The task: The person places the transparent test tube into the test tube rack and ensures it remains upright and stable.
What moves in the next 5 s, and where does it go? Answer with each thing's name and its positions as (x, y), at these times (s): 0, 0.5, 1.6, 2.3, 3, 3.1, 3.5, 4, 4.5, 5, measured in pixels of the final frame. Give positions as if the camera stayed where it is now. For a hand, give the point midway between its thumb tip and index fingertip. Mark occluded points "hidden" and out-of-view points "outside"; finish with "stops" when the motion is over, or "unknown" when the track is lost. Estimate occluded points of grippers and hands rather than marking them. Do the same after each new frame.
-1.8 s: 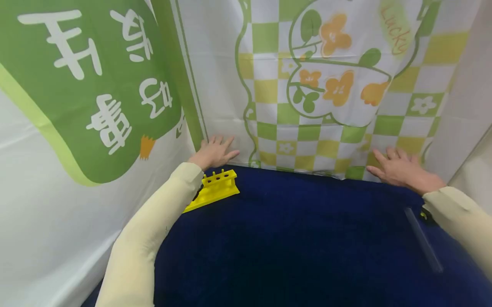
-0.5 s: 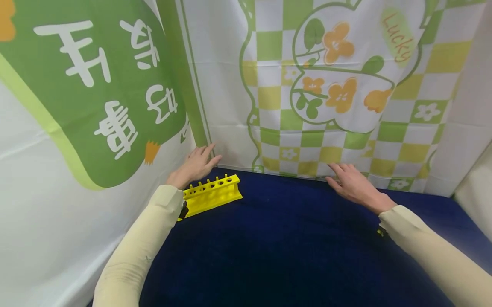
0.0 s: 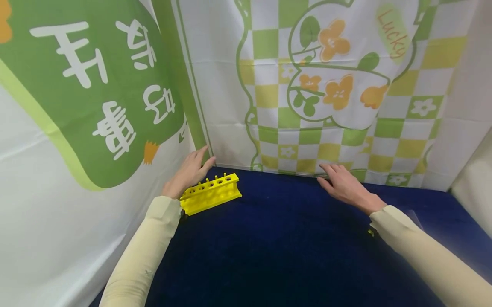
left hand: (206, 152) (201, 160) (187, 173) (178, 182) (171, 187) (171, 188) (174, 192) (175, 193) (175, 194) (174, 197)
right hand: (310, 172) (304, 175) (286, 178) (270, 181) (260, 181) (259, 181) (253, 182) (245, 181) (237, 180) (234, 180)

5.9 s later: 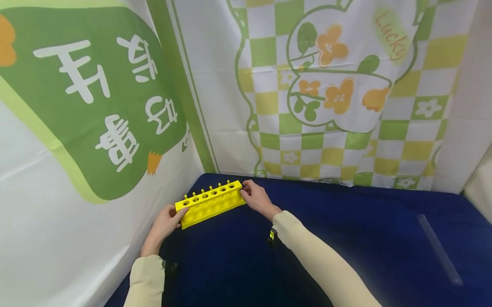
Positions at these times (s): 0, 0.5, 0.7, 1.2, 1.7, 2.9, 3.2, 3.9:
yellow test tube rack: (211, 203) (210, 203) (210, 202) (212, 204) (213, 204) (220, 203) (222, 203) (226, 203)
left hand: (180, 208) (179, 209) (180, 208) (180, 209) (180, 209) (188, 206) (190, 204) (195, 203)
right hand: (235, 186) (232, 188) (232, 188) (234, 187) (235, 187) (243, 188) (245, 188) (249, 188)

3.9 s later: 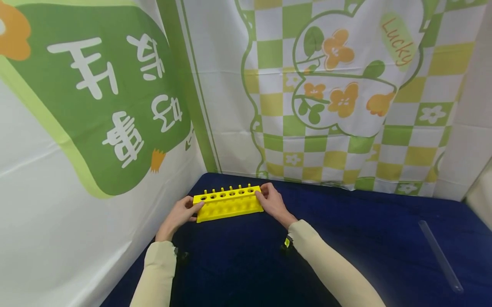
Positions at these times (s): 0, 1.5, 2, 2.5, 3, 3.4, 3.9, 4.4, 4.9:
yellow test tube rack: (228, 203) (236, 203) (240, 203) (242, 204) (246, 204) (248, 204) (251, 204) (257, 203) (260, 204)
left hand: (197, 202) (205, 201) (208, 200) (212, 199) (214, 199) (217, 199) (220, 198) (225, 197) (228, 197)
right hand: (251, 189) (259, 191) (263, 191) (266, 192) (269, 194) (272, 195) (275, 195) (280, 195) (284, 196)

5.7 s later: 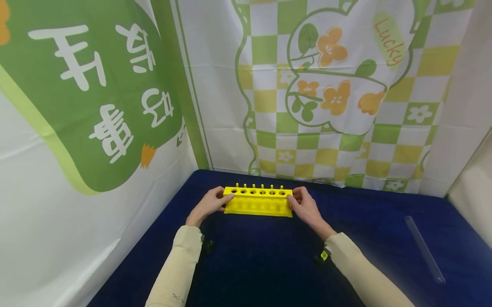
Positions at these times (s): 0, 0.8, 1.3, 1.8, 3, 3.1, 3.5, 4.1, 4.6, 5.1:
yellow test tube rack: (258, 200) (266, 200) (270, 201) (277, 201) (286, 203) (287, 202) (290, 203) (295, 204) (299, 205) (300, 204)
left hand: (227, 194) (233, 194) (238, 193) (244, 193) (253, 193) (253, 193) (256, 194) (261, 194) (264, 195) (266, 195)
right hand: (282, 193) (289, 194) (293, 195) (301, 194) (310, 196) (311, 196) (314, 197) (320, 197) (323, 198) (324, 198)

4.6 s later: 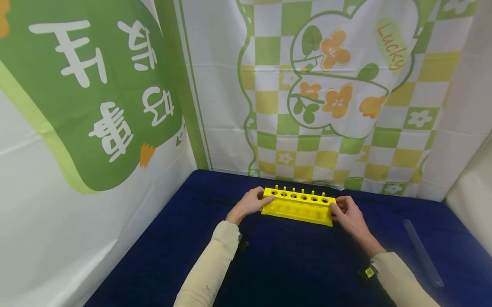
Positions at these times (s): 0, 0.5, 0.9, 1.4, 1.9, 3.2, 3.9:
right hand: (322, 200) (324, 200) (325, 201) (326, 200) (330, 202) (361, 204) (379, 209)

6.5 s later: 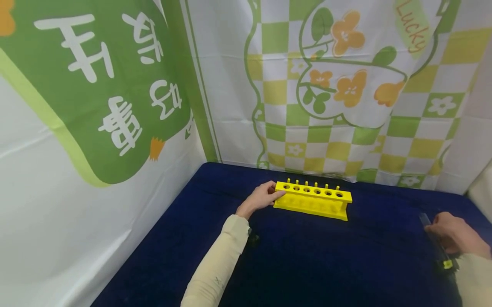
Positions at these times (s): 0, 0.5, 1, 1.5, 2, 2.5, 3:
transparent test tube: hidden (435, 232) (432, 223) (426, 213) (416, 205) (408, 197) (398, 195)

